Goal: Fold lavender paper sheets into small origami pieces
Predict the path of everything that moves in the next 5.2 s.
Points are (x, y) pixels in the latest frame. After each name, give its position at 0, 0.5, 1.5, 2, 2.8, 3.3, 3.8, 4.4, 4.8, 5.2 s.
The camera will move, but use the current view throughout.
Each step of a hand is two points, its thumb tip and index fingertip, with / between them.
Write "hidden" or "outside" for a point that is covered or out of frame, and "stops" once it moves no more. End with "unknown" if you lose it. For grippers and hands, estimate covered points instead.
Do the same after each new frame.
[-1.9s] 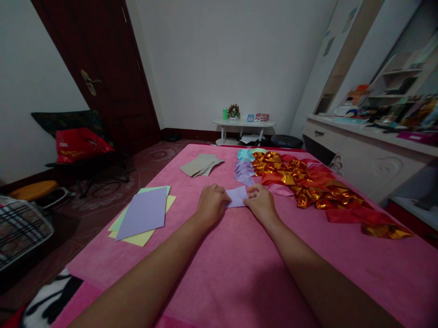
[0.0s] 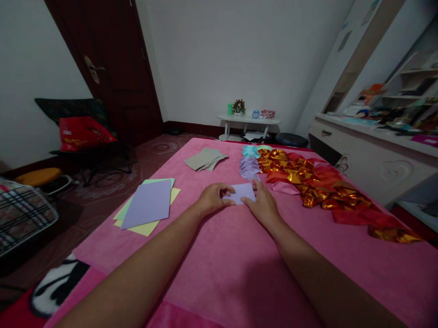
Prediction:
small folded lavender paper: (240, 193) (241, 193) (244, 174) (243, 177) (240, 181) (247, 180) (234, 177) (239, 179) (239, 182) (238, 183)
left hand: (235, 204)/(233, 192) (236, 204)/(234, 191) (235, 182)/(233, 189) (244, 185)/(238, 190) (229, 178)/(227, 192) (231, 184)/(232, 176) (234, 179)/(234, 183) (239, 181)/(240, 182) (230, 176)/(228, 181) (223, 173)/(221, 185)
right hand: (243, 198)/(252, 179) (246, 192)/(253, 183) (255, 182)/(253, 189) (247, 186)/(247, 195) (256, 184)/(250, 197) (262, 183)/(258, 195) (251, 184)/(252, 184) (241, 190)/(241, 183) (242, 191)/(244, 185) (243, 191)/(246, 182)

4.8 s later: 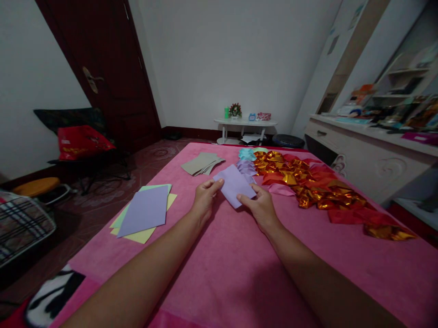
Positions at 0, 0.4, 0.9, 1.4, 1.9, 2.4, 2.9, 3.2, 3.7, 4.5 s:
small folded lavender paper: (234, 186) (234, 187) (233, 186) (237, 194) (232, 212) (228, 212) (232, 213) stops
left hand: (225, 180)/(224, 185) (218, 177)/(217, 189) (229, 185)/(229, 190) (230, 189)/(227, 189) (229, 226)/(232, 220) (232, 230)/(238, 226) (227, 225)/(237, 227) (227, 223)/(232, 228) (226, 225)/(232, 228) (229, 222)/(225, 225)
right hand: (238, 195)/(239, 188) (239, 195)/(242, 186) (246, 187)/(244, 190) (239, 195)/(245, 181) (232, 214)/(230, 197) (245, 215)/(242, 216) (249, 222)/(245, 222) (248, 227)/(238, 229) (247, 232)/(239, 240) (244, 235)/(240, 242)

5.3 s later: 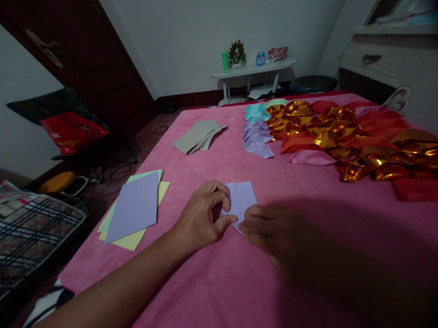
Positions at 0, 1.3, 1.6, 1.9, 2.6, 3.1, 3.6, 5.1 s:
small folded lavender paper: (239, 206) (241, 208) (241, 196) (242, 178) (254, 192) (228, 189) (240, 217) (237, 219)
left hand: (235, 218)/(229, 214) (246, 221)/(220, 176) (244, 201)/(229, 198) (241, 168)/(229, 174) (258, 180)/(247, 186) (222, 169)/(209, 182) (249, 188)/(240, 194) (226, 240)/(256, 243)
right hand: (256, 240)/(247, 248) (237, 186)/(236, 185) (248, 174)/(249, 177) (264, 164)/(266, 161) (256, 167)/(260, 174) (261, 173)/(254, 153) (266, 230)/(252, 232) (257, 222)/(252, 220)

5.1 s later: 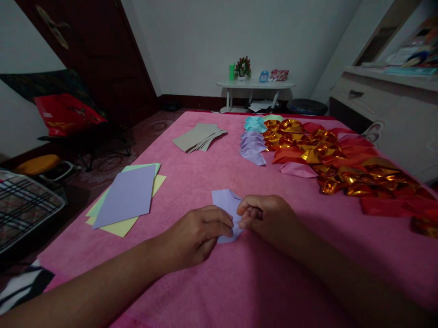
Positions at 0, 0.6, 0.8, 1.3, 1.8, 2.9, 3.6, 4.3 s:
small folded lavender paper: (227, 215) (228, 213) (230, 213) (229, 219) (227, 225) (227, 215) (232, 214) (227, 210)
left hand: (215, 233)/(241, 236) (228, 239)/(245, 237) (228, 240)/(244, 237) (231, 197)/(241, 193) (226, 199)/(229, 203) unknown
right hand: (244, 221)/(240, 218) (246, 218)/(244, 215) (243, 215)/(238, 196) (242, 214)/(233, 207) (240, 246)/(231, 235) (250, 210)/(236, 215) (254, 216)/(240, 217) (243, 208)/(243, 216)

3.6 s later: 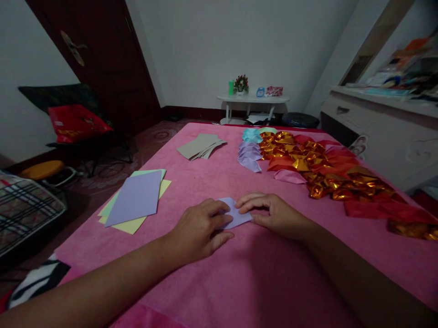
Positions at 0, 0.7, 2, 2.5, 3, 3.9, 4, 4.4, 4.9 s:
small folded lavender paper: (231, 214) (227, 210) (229, 207) (227, 205) (226, 206) (226, 204) (228, 205) stops
left hand: (233, 237)/(233, 222) (231, 233)/(235, 225) (224, 222)/(232, 218) (218, 209)/(226, 213) (219, 215)/(225, 218) (206, 199)/(225, 184) (208, 209)/(229, 200) (226, 218)/(231, 215) (227, 213)/(230, 215)
right hand: (250, 215)/(238, 216) (240, 208)/(240, 215) (240, 214)/(244, 222) (239, 223)/(235, 221) (239, 221)/(233, 222) (238, 220)/(234, 226) (241, 220)/(234, 224) (246, 215)/(240, 198) (244, 211)/(238, 215)

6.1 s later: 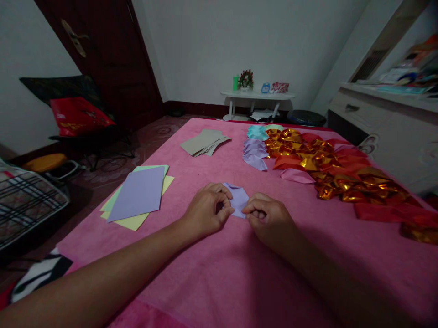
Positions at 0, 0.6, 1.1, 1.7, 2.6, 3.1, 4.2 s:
left hand: (233, 209)/(228, 213) (234, 209)/(231, 208) (237, 215)/(236, 212) (238, 210)/(234, 210) (237, 210)/(237, 200) (240, 209)/(244, 204) (220, 190)/(232, 190)
right hand: (252, 214)/(244, 218) (249, 216)/(245, 214) (251, 210)/(242, 197) (248, 210)/(246, 203) (241, 217)/(242, 210) (247, 217)/(241, 215) (247, 213)/(243, 219)

